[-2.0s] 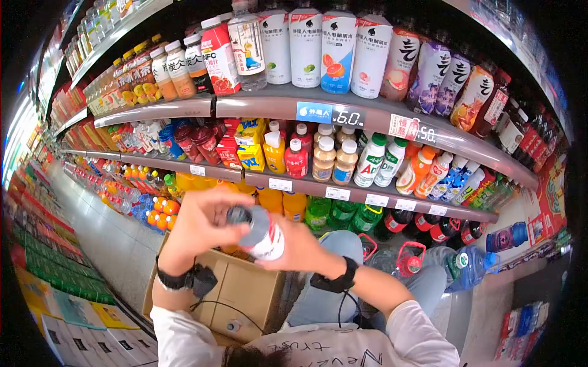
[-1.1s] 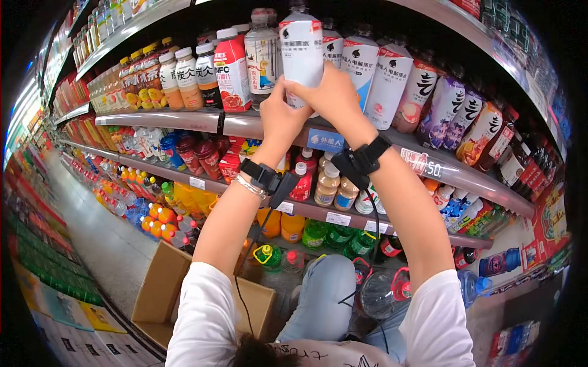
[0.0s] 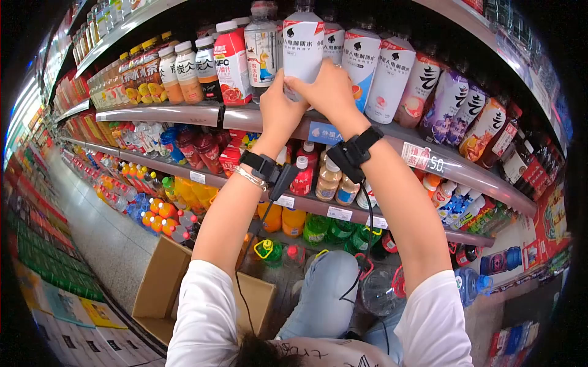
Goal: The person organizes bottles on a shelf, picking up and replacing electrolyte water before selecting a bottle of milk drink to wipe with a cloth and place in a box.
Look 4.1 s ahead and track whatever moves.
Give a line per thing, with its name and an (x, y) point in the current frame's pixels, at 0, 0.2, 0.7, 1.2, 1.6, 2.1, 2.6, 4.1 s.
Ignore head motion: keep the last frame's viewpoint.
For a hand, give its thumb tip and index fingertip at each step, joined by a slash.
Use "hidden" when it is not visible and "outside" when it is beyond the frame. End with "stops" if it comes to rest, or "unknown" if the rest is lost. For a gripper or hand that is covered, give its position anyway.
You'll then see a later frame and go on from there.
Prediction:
white peach electrolyte water bottle: (302, 50) (298, 50) (299, 54) (295, 57) (292, 57) (291, 62) stops
white peach electrolyte water bottle: (225, 336) (225, 336) (225, 336) (225, 336) (225, 336) (225, 336) hidden (261, 284)
left hand: (312, 94)/(293, 77) (303, 93)/(283, 70) (301, 93)/(278, 68) (300, 96)/(281, 76) (294, 93)/(274, 68) (224, 212)/(220, 214) (240, 329)/(232, 321) (250, 292)/(246, 274)
right hand: (288, 81)/(319, 70) (285, 80)/(316, 69) (288, 81)/(318, 71) (285, 87)/(313, 84) (285, 80)/(312, 85) (292, 186)/(301, 188) (252, 289)/(257, 288) (266, 300)/(266, 261)

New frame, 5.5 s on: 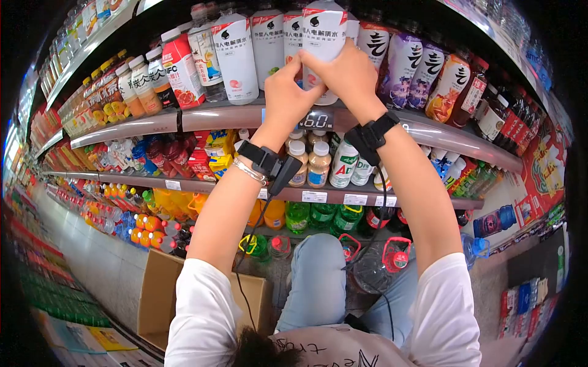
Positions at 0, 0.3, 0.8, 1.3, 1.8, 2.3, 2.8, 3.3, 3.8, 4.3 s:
white peach electrolyte water bottle: (323, 48) (325, 49) (278, 44) (271, 46) (270, 46) (270, 46) (270, 44) (270, 43) (270, 45) (272, 51)
left hand: (327, 83)/(308, 59) (328, 85)/(306, 54) (281, 79)/(258, 54) (278, 76)/(253, 52) (279, 89)/(256, 55) (274, 79)/(255, 52) (274, 77)/(254, 53) (273, 75)/(254, 51) (271, 83)/(256, 60) (277, 81)/(253, 44)
right hand: (302, 58)/(338, 50) (303, 59)/(341, 51) (258, 59)/(299, 44) (255, 59)/(295, 44) (260, 62)/(296, 46) (259, 59)/(295, 42) (259, 58)/(293, 43) (259, 59)/(290, 51) (259, 63)/(290, 60) (307, 83)/(319, 78)

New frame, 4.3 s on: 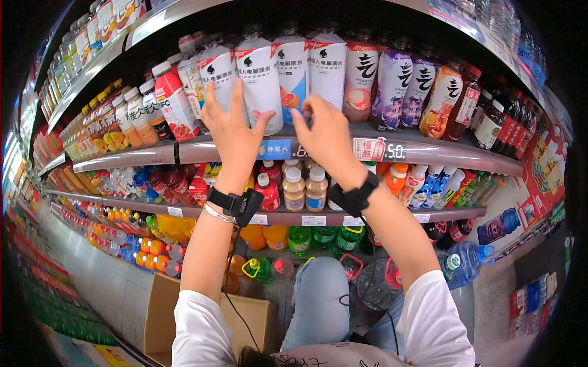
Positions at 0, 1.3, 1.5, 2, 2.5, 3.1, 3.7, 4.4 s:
white peach electrolyte water bottle: (326, 72) (326, 72) (326, 72) (326, 72) (326, 72) (328, 80) (326, 84) (331, 82)
left hand: (267, 113)/(239, 78) (336, 135)/(337, 103) (337, 141)/(338, 119) (338, 141)/(336, 128) (346, 120)/(340, 96) (318, 76)/(305, 43) (276, 98)/(245, 66) (276, 122)/(241, 92)
right hand: (296, 114)/(308, 107) (384, 113)/(400, 107) (383, 113)/(399, 108) (388, 123)/(394, 127) (399, 106)/(409, 98) (325, 35)/(339, 31) (324, 32)/(329, 21) (278, 34)/(292, 28)

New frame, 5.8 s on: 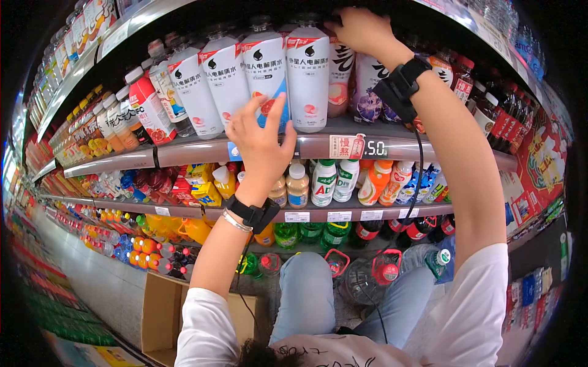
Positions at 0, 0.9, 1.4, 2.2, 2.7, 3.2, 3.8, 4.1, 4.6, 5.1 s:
purple grape sparkling water bottle: (369, 84) (369, 84) (369, 84) (384, 87) (379, 84) (384, 81) stops
dark plum drink bottle with red cap: (461, 84) (461, 84) (461, 84) (461, 84) (461, 84) (461, 84) (455, 97) stops
left hand: (285, 125)/(282, 94) (322, 111)/(311, 67) (322, 111)/(308, 67) (338, 127)/(333, 87) (348, 131)/(346, 91) (372, 138)/(377, 103) (397, 151)/(409, 127) (403, 145)/(415, 124) (396, 138)/(404, 119) (396, 137)/(405, 120)
right hand: (327, 27)/(339, 23) (320, 27)/(327, 20) (326, 28)/(339, 23) (374, 24)/(382, 29) (385, 22)/(392, 22) (444, 64)/(453, 52) (438, 116)/(453, 103) (443, 123)/(452, 111) (468, 88)/(466, 74) (465, 82)/(463, 75)

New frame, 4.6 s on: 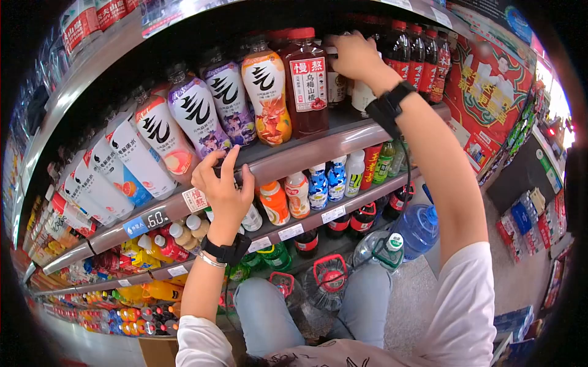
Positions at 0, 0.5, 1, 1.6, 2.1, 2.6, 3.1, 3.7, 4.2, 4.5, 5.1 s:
brown drink bottle with white cap: (335, 78) (337, 82) (343, 93) stops
left hand: (241, 168)/(235, 148) (242, 167)/(237, 148) (244, 166)/(240, 146) (237, 165)/(222, 142) (233, 165)/(223, 140) (224, 179)/(210, 152) (90, 218)/(71, 210) (61, 177)/(51, 169) (57, 172)/(51, 164) (54, 174)/(48, 165) (103, 225)/(89, 215)
right hand: (333, 59)/(328, 43) (333, 52)/(332, 45) (334, 62)/(339, 49) (290, 42)/(310, 14) (205, 66)/(213, 51) (218, 58)/(218, 40) (204, 207)/(191, 187) (222, 217)/(201, 195) (222, 221)/(204, 197) (223, 220)/(205, 197) (224, 224)/(208, 200)

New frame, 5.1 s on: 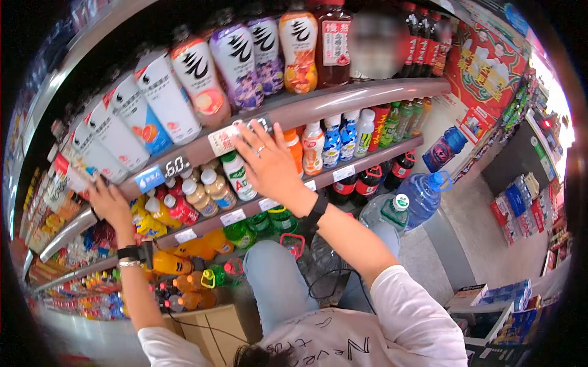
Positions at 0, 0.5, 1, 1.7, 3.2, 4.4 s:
left hand: (110, 184)/(96, 172) (176, 250)/(167, 239) (189, 282)/(182, 274) (186, 267)/(177, 256) (229, 219)/(224, 208) (228, 222)/(223, 211)
right hand: (250, 167)/(239, 138) (267, 238)/(263, 230) (275, 346)/(274, 339) (279, 226)/(259, 211) (270, 205)/(271, 195) (270, 205)/(268, 191)

